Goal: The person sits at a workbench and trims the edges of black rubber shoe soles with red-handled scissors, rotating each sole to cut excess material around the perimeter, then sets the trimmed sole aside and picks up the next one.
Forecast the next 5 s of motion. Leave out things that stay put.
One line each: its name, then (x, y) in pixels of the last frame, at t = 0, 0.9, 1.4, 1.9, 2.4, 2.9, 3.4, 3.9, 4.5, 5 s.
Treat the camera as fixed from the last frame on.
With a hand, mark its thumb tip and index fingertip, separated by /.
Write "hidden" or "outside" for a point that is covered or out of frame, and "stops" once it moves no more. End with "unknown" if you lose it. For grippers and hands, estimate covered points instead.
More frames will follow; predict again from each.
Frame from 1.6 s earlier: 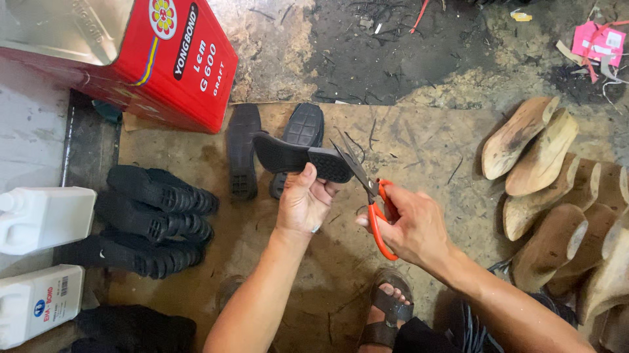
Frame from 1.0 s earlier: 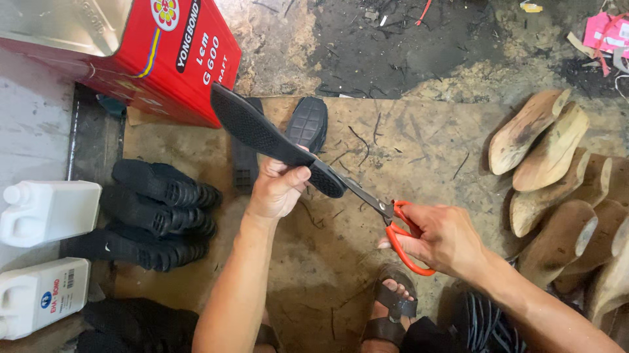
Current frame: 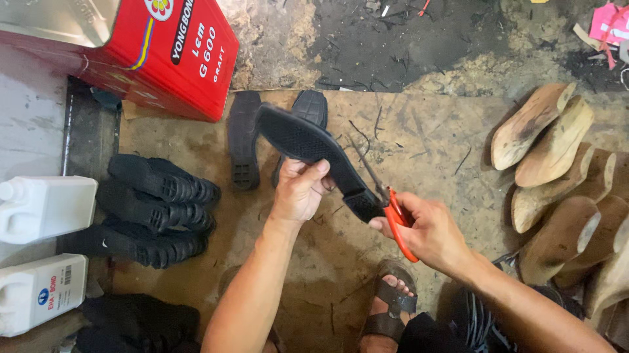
red-handled scissors: (387, 201) (390, 199) (392, 194) (385, 186) (388, 190) (388, 193) (390, 189) (392, 195) stops
black rubber shoe sole: (326, 153) (329, 160) (334, 156) (342, 165) (343, 170) (342, 172) (354, 183) (335, 184) stops
left hand: (326, 161)/(323, 141) (329, 167)/(328, 152) (324, 159)/(316, 133) (336, 168)/(330, 144) (338, 173)/(335, 143) (332, 168)/(337, 144) (347, 182)/(357, 165) (329, 186)/(339, 172) stops
right hand: (378, 224)/(393, 217) (384, 223)/(400, 216) (381, 217)/(401, 206) (374, 218)/(402, 201) (382, 221)/(411, 211) (383, 222)/(406, 213) (382, 220)/(412, 210) (386, 231)/(401, 202) (387, 236)/(408, 208) (387, 234)/(408, 206)

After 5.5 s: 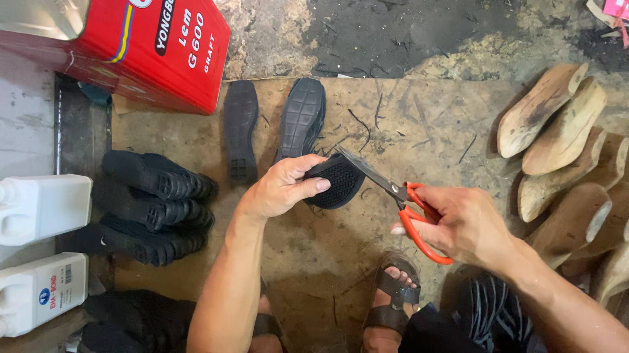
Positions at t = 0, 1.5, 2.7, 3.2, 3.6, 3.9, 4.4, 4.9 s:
red-handled scissors: (399, 192) (391, 184) (391, 195) (394, 195) (392, 191) (381, 190) (383, 194) (381, 197)
black rubber shoe sole: (336, 181) (285, 135) (295, 142) (334, 150) (316, 156) (340, 169) (348, 178) (347, 180)
left hand: (327, 185)/(340, 170) (298, 149)/(299, 123) (318, 167)/(321, 143) (344, 181)/(350, 153) (316, 154)/(307, 120) (336, 168)/(329, 132) (343, 174)/(343, 145) (336, 168)/(339, 150)
right hand: (399, 232)/(422, 215) (384, 219)/(407, 200) (387, 231)/(415, 216) (385, 222)/(394, 213) (386, 216)/(394, 208) (379, 220)/(390, 197) (381, 220)/(394, 207) (381, 219)/(395, 212)

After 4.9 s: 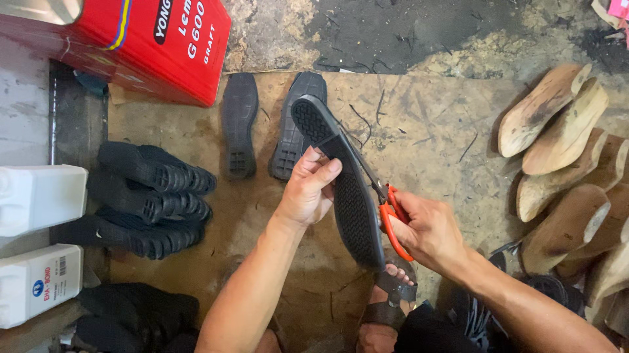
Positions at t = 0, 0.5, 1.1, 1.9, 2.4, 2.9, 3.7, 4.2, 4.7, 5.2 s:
red-handled scissors: (382, 194) (384, 191) (394, 192) (395, 180) (409, 199) (409, 176) (412, 178) (424, 185) (424, 190) (421, 180)
black rubber shoe sole: (348, 176) (355, 182) (348, 172) (359, 179) (330, 176) (325, 199) (341, 218) (325, 224) (321, 231) (249, 116)
left hand: (337, 164)/(341, 146) (345, 172)/(350, 153) (329, 156)/(340, 141) (346, 174)/(357, 153) (317, 180)/(330, 149) (313, 154)/(345, 136) (338, 163)/(361, 176) (336, 177)/(348, 202) (337, 187)/(347, 220) (233, 113)/(179, 75)
right hand: (381, 216)/(396, 210) (382, 214)/(388, 198) (389, 219)/(400, 210) (385, 214)/(411, 200) (406, 232)/(429, 214) (398, 207)/(428, 192) (409, 206)/(435, 188) (432, 214)/(448, 185) (437, 218)/(449, 191) (428, 205)/(449, 189)

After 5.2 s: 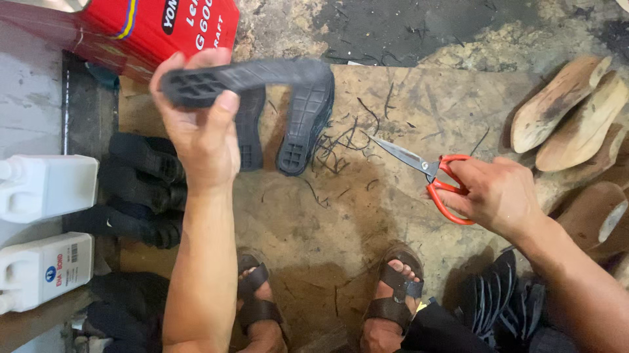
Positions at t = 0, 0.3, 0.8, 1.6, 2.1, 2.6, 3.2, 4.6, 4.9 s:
red-handled scissors: (429, 170) (415, 175) (403, 172) (403, 181) (402, 170) (404, 169) (408, 194) (394, 197) (393, 198)
black rubber shoe sole: (244, 77) (233, 112) (248, 116) stops
black rubber shoe sole: (305, 120) (305, 120) (305, 120) (305, 113) (322, 123) (335, 136) (300, 114) (327, 139) (323, 138)
left hand: (236, 93)/(181, 53) (255, 132)/(215, 117) (263, 132)/(217, 105) (296, 124)/(285, 108) (327, 142)/(327, 120) (347, 160)/(348, 140) (327, 163)/(331, 132) (341, 169)/(347, 146) (325, 148)/(328, 134)
right hand: (436, 195)/(458, 179) (423, 202)/(438, 180) (411, 199)/(424, 175) (409, 205)/(428, 190) (390, 197)/(404, 190) (389, 205)/(413, 176) (404, 230)/(420, 203) (387, 227)/(395, 204) (388, 226)/(402, 209)

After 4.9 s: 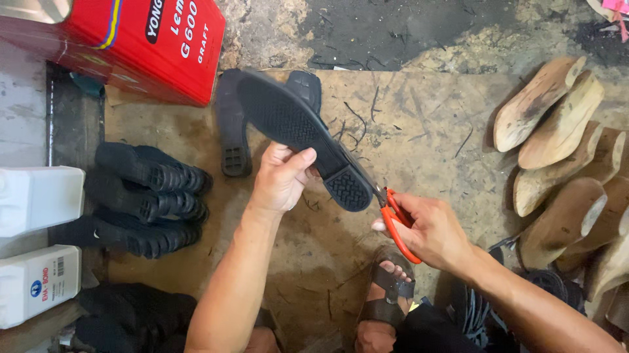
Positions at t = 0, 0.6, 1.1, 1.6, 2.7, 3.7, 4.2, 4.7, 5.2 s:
red-handled scissors: (381, 198) (383, 187) (385, 188) (387, 198) (389, 190) (392, 187) (397, 190) (389, 193) (400, 196)
black rubber shoe sole: (310, 140) (332, 154) (334, 155) (328, 151) (334, 154) (345, 169) (319, 156) (319, 170) (326, 181)
left hand: (311, 150)/(315, 136) (335, 169)/(341, 153) (336, 171)/(342, 154) (331, 169)/(333, 150) (317, 150)/(317, 120) (335, 167)/(342, 140) (310, 156)/(317, 130) (311, 173)/(321, 153) (318, 185)/(332, 166)
right hand: (377, 225)/(390, 209) (379, 214)/(401, 210) (379, 217)/(405, 211) (386, 224)/(388, 206) (382, 217)/(399, 205) (385, 218)/(407, 207) (395, 223)/(409, 209) (387, 230)/(402, 205) (403, 232)/(423, 214)

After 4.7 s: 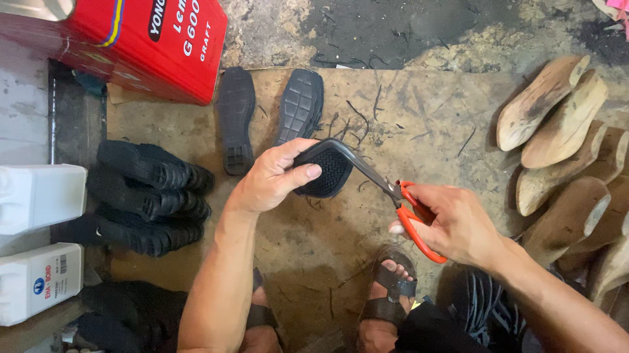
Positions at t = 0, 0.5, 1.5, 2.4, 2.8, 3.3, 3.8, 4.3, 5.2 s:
red-handled scissors: (395, 192) (406, 195) (417, 166) (399, 184) (399, 189) (400, 190) (404, 194) (403, 189) (392, 199)
black rubber shoe sole: (325, 169) (332, 180) (325, 137) (300, 129) (303, 129) (306, 131) (308, 132) (307, 126) (341, 156)
left hand: (317, 171)/(327, 152) (324, 184)/(338, 165) (337, 159)/(340, 137) (315, 152)/(320, 133) (321, 158)/(327, 139) (326, 165)/(331, 147) (329, 173)/(335, 158) (322, 174)/(321, 136) (341, 167)/(344, 136)
right hand: (394, 229)/(408, 204) (409, 231)/(430, 213) (396, 200)/(403, 185) (393, 219)/(421, 206) (393, 223)/(411, 201) (393, 225)/(413, 207) (400, 226)/(416, 215) (400, 223)/(419, 211) (387, 226)/(391, 207)

